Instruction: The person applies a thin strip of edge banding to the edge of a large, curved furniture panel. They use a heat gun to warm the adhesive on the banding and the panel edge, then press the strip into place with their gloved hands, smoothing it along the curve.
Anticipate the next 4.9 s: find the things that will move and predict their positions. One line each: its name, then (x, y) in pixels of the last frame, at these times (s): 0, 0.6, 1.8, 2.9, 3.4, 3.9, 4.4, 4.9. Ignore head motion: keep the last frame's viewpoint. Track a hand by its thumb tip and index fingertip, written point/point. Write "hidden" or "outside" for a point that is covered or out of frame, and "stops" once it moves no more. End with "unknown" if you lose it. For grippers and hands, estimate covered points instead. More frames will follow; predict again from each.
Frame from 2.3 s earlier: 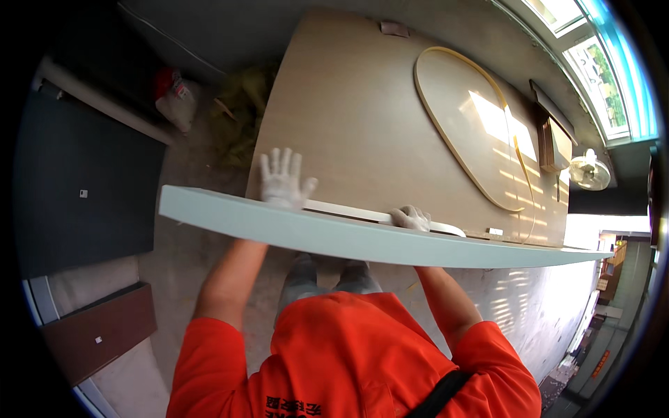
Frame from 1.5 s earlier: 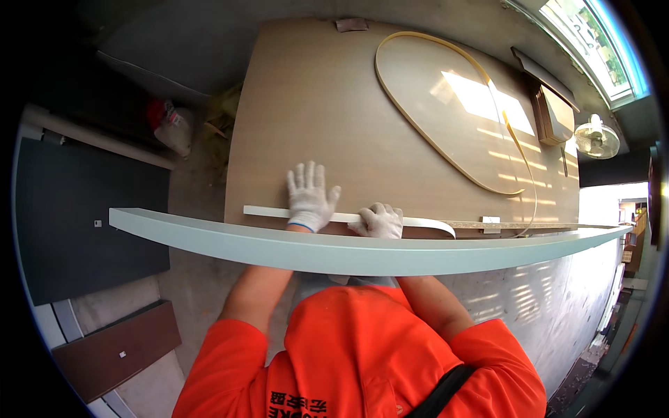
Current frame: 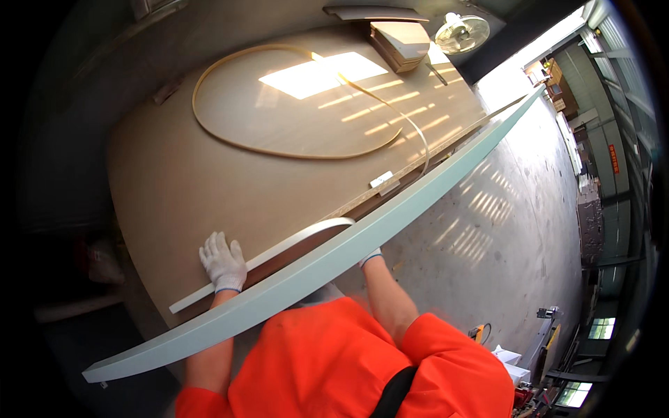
long edge banding strip: (358, 87) (385, 79) (385, 76) (376, 74) (320, 85) (327, 79) (305, 86) (226, 134)
left hand: (234, 244)/(220, 235) (230, 244)/(217, 236) (230, 246)/(216, 237) (192, 266)/(179, 258) (183, 275)/(172, 266) (172, 280)/(163, 271) (170, 279)/(163, 271) (191, 306)/(189, 300)
right hand: (364, 220)/(351, 228) (275, 178)/(262, 171) (420, 125)/(420, 125) (259, 226)/(271, 227) (203, 263)/(214, 263) (249, 225)/(257, 226) (186, 272)/(192, 270) (175, 283)/(182, 280)

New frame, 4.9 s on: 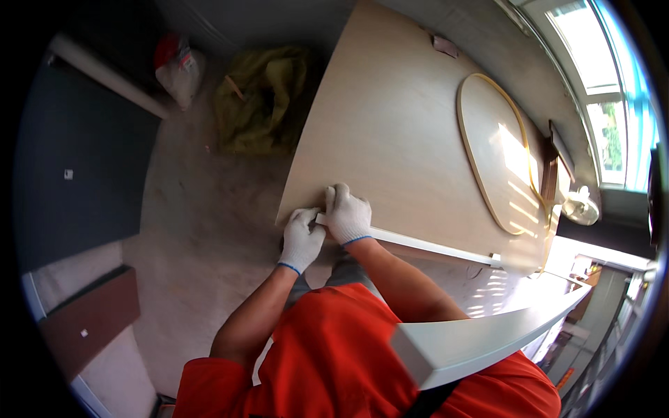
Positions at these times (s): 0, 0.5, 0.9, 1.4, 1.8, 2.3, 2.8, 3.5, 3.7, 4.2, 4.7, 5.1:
long edge banding strip: (533, 186) (511, 164) (504, 177) (513, 141) (526, 169) (534, 206) (540, 220) (560, 229) (560, 230) (563, 229) (559, 222) (551, 207)
left hand: (319, 223)/(319, 215) (324, 220)/(323, 207) (330, 220)/(323, 210) (319, 222)/(319, 207) (316, 218)/(317, 200) (339, 237)/(342, 213) (317, 236)/(316, 218) (333, 219)/(329, 217) (345, 222)/(341, 222) (374, 191)/(361, 187) (332, 181)/(328, 180) (316, 166)/(311, 165)
right hand: (328, 191)/(336, 194) (355, 194)/(361, 192) (325, 181)/(331, 178) (370, 206)/(372, 200) (375, 199)/(378, 196) (371, 206)/(374, 203) (369, 207)/(371, 201) (438, 247)/(436, 242) (437, 245)/(434, 243) (445, 244)/(445, 239) (450, 224)/(447, 220) (438, 216)/(436, 218)

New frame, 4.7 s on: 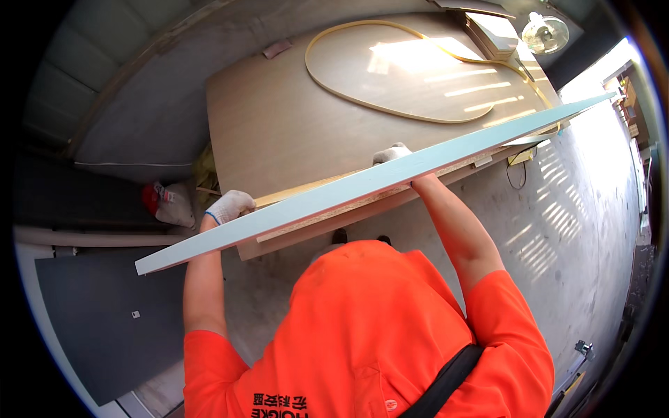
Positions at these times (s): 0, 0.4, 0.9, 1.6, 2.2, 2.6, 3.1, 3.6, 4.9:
long edge banding strip: (486, 62) (476, 58) (487, 59) (553, 95) (557, 98) (554, 99) (513, 84) (513, 81) (526, 64)
blue heat gun: hidden hidden hidden hidden (565, 114) (565, 114) (565, 114) (555, 107) (567, 145)
small wooden block: hidden hidden hidden hidden hidden hidden (560, 121) (558, 128) (556, 188)
left hand: (251, 212)/(252, 213) (250, 208)/(250, 209) (311, 196)/(311, 198) (354, 152)/(352, 151) (447, 134)/(445, 131) (490, 121)/(486, 120) (505, 134)/(496, 133) (526, 143)/(516, 139) (557, 187)/(545, 175)
right hand: (378, 167)/(379, 166) (378, 168)/(382, 170) (375, 154)/(381, 159) (426, 181)/(418, 170) (535, 184)/(532, 181) (551, 178)/(549, 177) (554, 129)/(556, 132) (546, 125)/(551, 130) (555, 179)/(552, 175)

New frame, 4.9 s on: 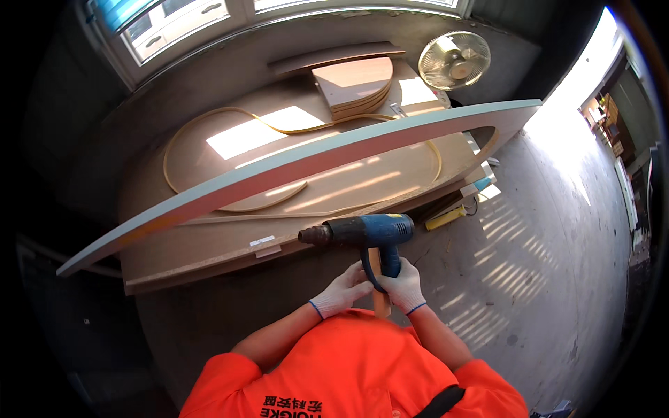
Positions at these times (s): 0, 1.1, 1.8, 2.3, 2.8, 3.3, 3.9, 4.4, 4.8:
long edge banding strip: (350, 119) (350, 119) (350, 119) (297, 124) (234, 147) (234, 138) (273, 129) (235, 134) (229, 135)
blue heat gun: (371, 232) (606, 346) (450, 360) (310, 307) (212, 277) (193, 298) (235, 282) (246, 250) (203, 256)
small wooden block: (379, 287) (262, 229) (270, 230) stops
left hand: (370, 289)/(371, 267) (233, 241)/(243, 228) (237, 213)/(236, 210) (182, 215)/(182, 211) (166, 252)/(165, 243) (173, 237)/(173, 232) (189, 188)/(189, 185) (174, 245)/(177, 244) (161, 215)/(163, 212)
right hand: (375, 275)/(385, 266) (550, 378)/(558, 377) (425, 376)/(435, 372) (317, 335)/(326, 331) (244, 304)/(255, 298) (216, 324)/(226, 324) (256, 321)/(263, 318) (270, 283)/(268, 283) (226, 294)/(234, 291)

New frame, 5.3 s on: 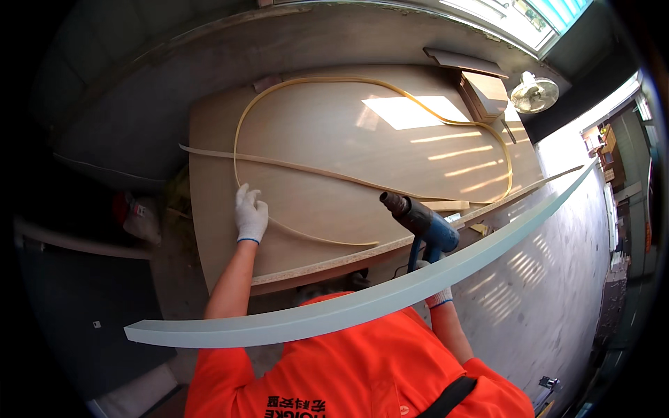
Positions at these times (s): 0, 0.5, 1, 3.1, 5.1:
long edge banding strip: (460, 123) (462, 122) (460, 118) (435, 121) (436, 120)
blue heat gun: (426, 225) (423, 232) (416, 231) (325, 253) (397, 229)
left hand: (257, 201)/(253, 190) (223, 193)/(212, 184) (208, 186)/(208, 186) (243, 243)/(240, 238) (239, 244)/(236, 239)
right hand: (420, 259)/(422, 255) (421, 265)/(423, 263) (413, 264)/(418, 260) (332, 284)/(334, 272) (392, 256)/(396, 241)

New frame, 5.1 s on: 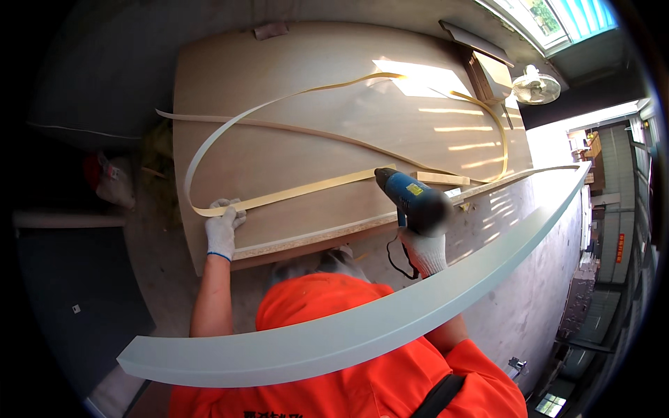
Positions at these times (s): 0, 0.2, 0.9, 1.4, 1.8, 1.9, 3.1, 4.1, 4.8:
blue heat gun: (412, 199) (401, 204) (412, 204) (398, 203) (327, 219) (331, 220) (425, 198) (398, 204) (334, 217)
right hand: (406, 226)/(409, 211) (392, 231)/(394, 217) (404, 241)/(407, 225) (395, 238)/(402, 204) (339, 252)/(337, 241) (341, 252)/(340, 241) (415, 229)/(421, 214) (393, 237)/(396, 225) (341, 253)/(341, 240)

